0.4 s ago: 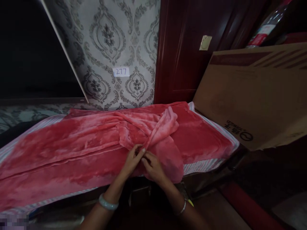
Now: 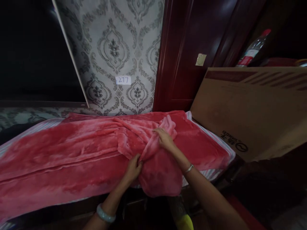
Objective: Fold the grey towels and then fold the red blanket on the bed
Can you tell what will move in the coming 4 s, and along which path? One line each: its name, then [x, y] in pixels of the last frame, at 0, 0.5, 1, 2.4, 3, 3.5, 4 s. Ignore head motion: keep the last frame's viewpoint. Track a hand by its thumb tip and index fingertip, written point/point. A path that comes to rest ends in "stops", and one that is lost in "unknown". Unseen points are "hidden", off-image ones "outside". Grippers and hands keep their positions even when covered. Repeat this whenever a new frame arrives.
left hand: [142, 162]/[143, 160] [122, 140]/[122, 138] unknown
right hand: [158, 138]/[152, 136] [166, 123]/[161, 122] [167, 135]/[166, 133] [163, 126]/[162, 126] [144, 174]/[136, 163] [140, 182]/[131, 170] [142, 176]/[133, 166]

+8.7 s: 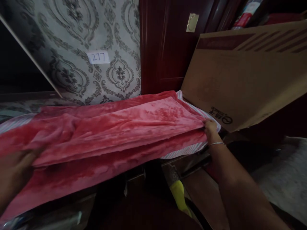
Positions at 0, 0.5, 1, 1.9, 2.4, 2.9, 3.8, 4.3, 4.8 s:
red plush blanket: [91, 141] [87, 141] [95, 137] [100, 132] [96, 136] [97, 140] [102, 134] [111, 128] [123, 121]
right hand: [201, 120]/[204, 119] [197, 122]/[199, 123] [200, 119]/[199, 120] [197, 123]/[196, 125] [199, 123]/[200, 124] [198, 125]/[198, 127] [194, 121]/[194, 121] stops

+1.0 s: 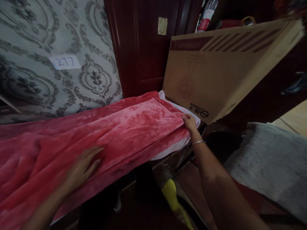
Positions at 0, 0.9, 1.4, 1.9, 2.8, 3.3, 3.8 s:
red plush blanket: [67, 157] [75, 149] [71, 154] [72, 159] [82, 149] [91, 141] [105, 131]
right hand: [181, 118]/[181, 118] [179, 122]/[179, 124] [182, 121]/[183, 122] [181, 123]/[182, 124] [177, 120]/[177, 120] stops

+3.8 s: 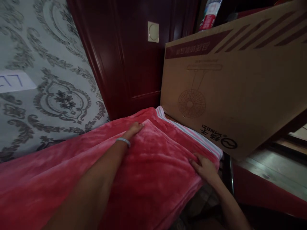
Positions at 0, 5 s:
red plush blanket: [62, 195] outside

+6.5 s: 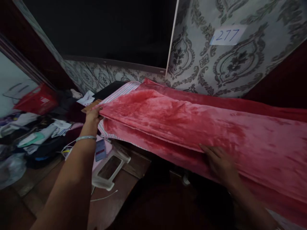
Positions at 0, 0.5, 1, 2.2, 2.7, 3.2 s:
red plush blanket: [213, 133] [210, 134] [202, 134] [191, 118] stops
left hand: [103, 110]/[99, 108] [103, 112]/[96, 110] [139, 121]/[139, 114] [135, 89]/[138, 88] [134, 91]/[134, 92] [131, 84]/[130, 85]
right hand: [206, 154]/[196, 146] [199, 157]/[194, 150] [163, 136]/[159, 126] [139, 128]/[136, 119] stops

